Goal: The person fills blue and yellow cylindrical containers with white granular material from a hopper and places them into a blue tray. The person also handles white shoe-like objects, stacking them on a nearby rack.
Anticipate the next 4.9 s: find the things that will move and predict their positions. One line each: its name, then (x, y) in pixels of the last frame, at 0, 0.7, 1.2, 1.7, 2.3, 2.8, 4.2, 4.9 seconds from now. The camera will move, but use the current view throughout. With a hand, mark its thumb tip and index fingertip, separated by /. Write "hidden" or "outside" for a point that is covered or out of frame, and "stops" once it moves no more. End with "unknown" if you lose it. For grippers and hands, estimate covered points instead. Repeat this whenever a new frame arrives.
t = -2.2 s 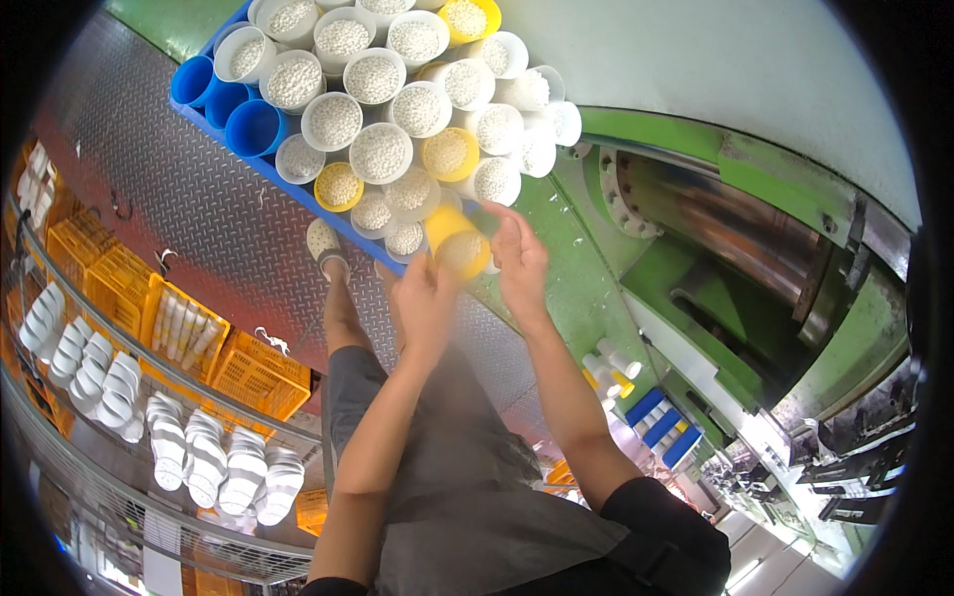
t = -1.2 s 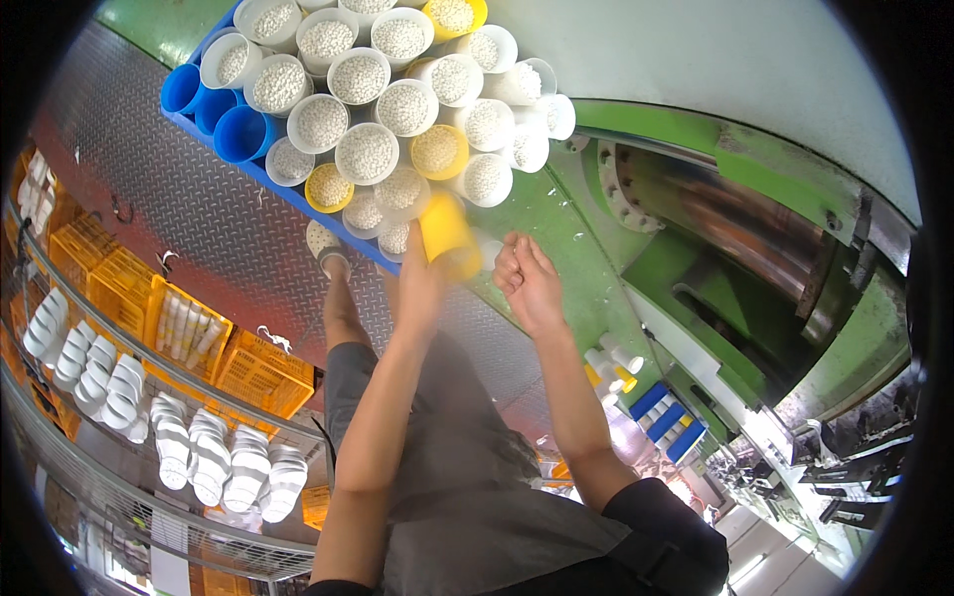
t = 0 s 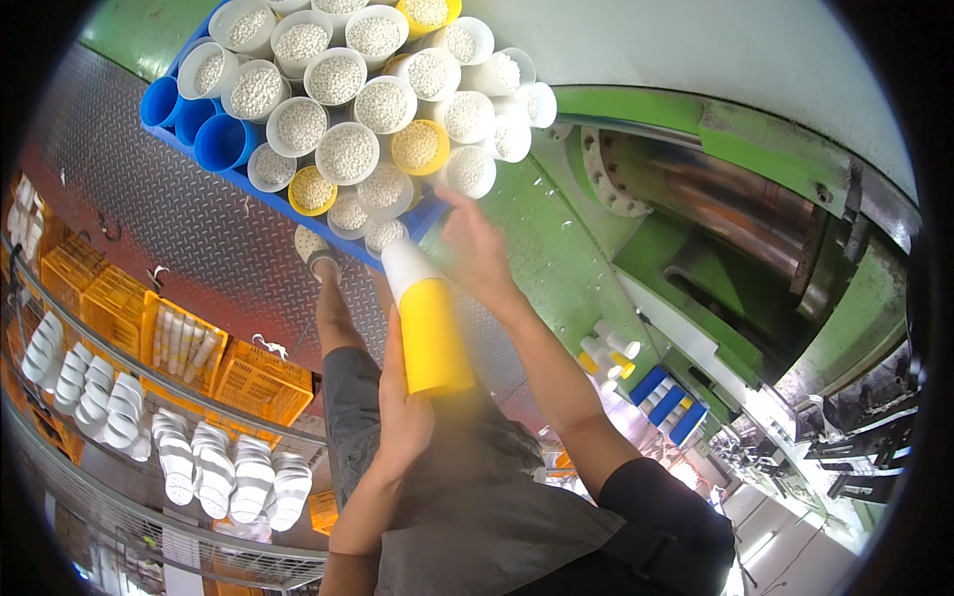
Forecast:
yellow cup of white granules: (432, 334) (427, 233) (430, 228) (421, 240) stops
white cup of white granules: (347, 153) (347, 153) (347, 153) (347, 153) (354, 153) (358, 154) (333, 214) (361, 162)
left hand: (428, 359)/(398, 306) (423, 244)/(407, 213) (444, 244)/(411, 217) (375, 238)/(350, 224) (359, 168)/(334, 156) (355, 168)/(333, 154) (334, 241)/(315, 213) (351, 172)/(345, 147)
right hand: (449, 213)/(437, 193) (466, 213)/(450, 210) (450, 149)/(422, 176) (362, 130)/(352, 139) (356, 136)/(360, 135) (394, 114)/(380, 141) (354, 132)/(345, 141) (411, 141)/(394, 148)

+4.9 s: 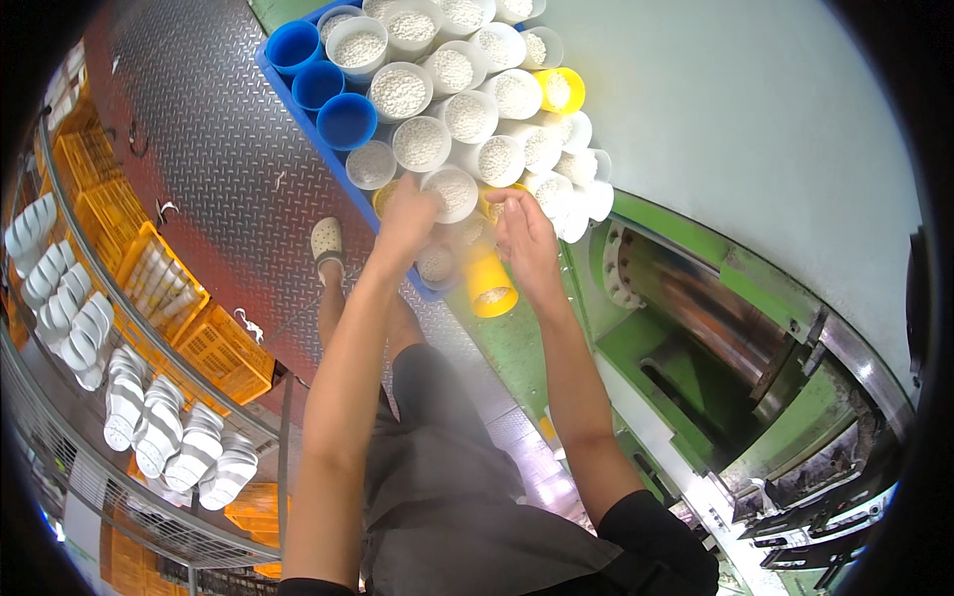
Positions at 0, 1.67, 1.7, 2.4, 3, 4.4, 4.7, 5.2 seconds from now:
white cup of white granules: (449, 195) (412, 295) (412, 294) (426, 239) (433, 246) (455, 205) stops
left hand: (436, 200)/(429, 174) (390, 322)/(389, 262) (390, 321)/(388, 260) (408, 268)/(417, 217) (416, 274)/(419, 215) (394, 186)/(380, 165) (386, 103)/(374, 96) (377, 111)/(371, 111)
right hand: (508, 199)/(488, 198) (476, 181)/(457, 180) (477, 182)/(458, 182) (498, 176)/(471, 185) (500, 178)/(475, 182) (429, 74)/(409, 86) (424, 83)/(410, 95) (483, 61)/(454, 66)

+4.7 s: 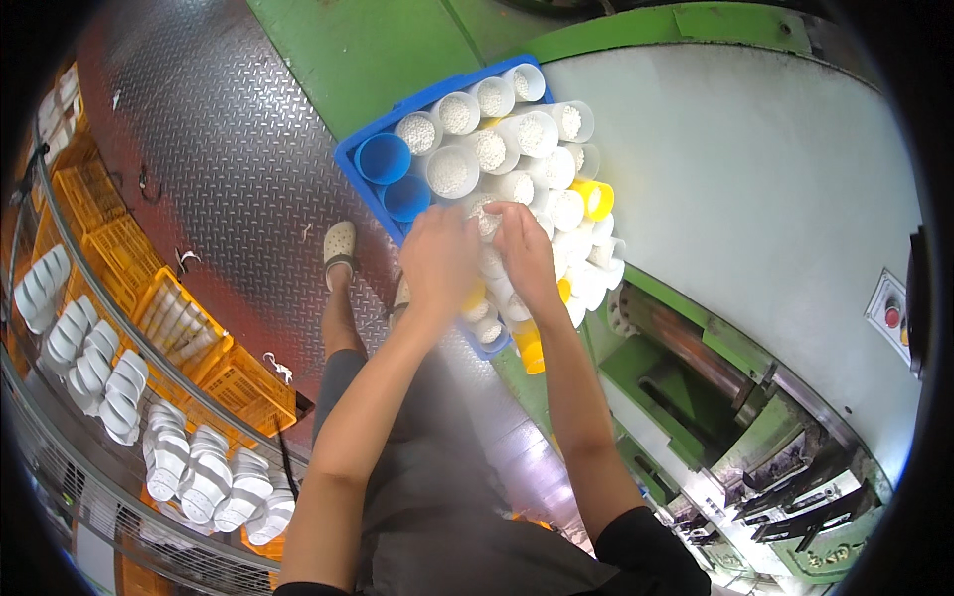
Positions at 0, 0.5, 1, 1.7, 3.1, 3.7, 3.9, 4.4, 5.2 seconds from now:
translucent cup of white granules: (483, 221) (492, 227) (491, 265) (492, 231) (483, 225) (473, 219) (473, 221) (474, 224) (514, 266)
left hand: (471, 223)/(458, 213) (470, 236)/(462, 233) (453, 282)/(452, 260) (462, 245)/(460, 220) (471, 234)/(454, 209) (459, 218)/(439, 205) (456, 219)/(433, 215) (455, 230)/(447, 225) (462, 300)/(470, 247)
right hand: (505, 211)/(486, 212) (560, 208)/(539, 211) (508, 201)/(487, 201) (578, 165)/(556, 158) (591, 163)/(570, 149) (590, 200)/(571, 185) (592, 209)/(572, 194) (590, 216)/(573, 206) (552, 210)/(532, 214)

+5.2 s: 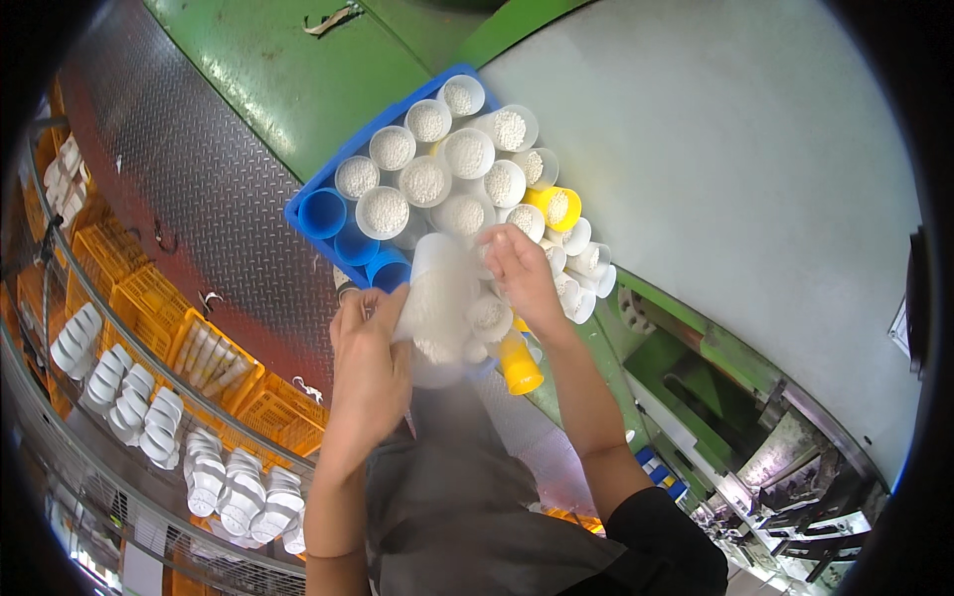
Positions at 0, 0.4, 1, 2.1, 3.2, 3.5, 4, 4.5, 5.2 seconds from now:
translucent cup of white granules: (438, 310) (415, 390) (409, 340) (418, 248) (430, 254) (430, 254) hidden hidden hidden
small clear plastic cup: hidden hidden hidden hidden (506, 338) (495, 377) (432, 345) (154, 158) hidden
left hand: (391, 349)/(399, 294) (371, 446)/(383, 376) (359, 392)/(371, 323) (403, 249)/(385, 240) (326, 407)/(322, 395) (299, 491)/(300, 489) (218, 425)/(225, 430) (71, 280)/(75, 275) unknown
right hand: (495, 235)/(477, 242) (449, 245)/(435, 241) (486, 256)/(466, 256) (483, 274)/(464, 270) (489, 351)/(497, 342) (480, 383)/(482, 377) (414, 359)/(423, 354) (151, 172)/(163, 168) unknown

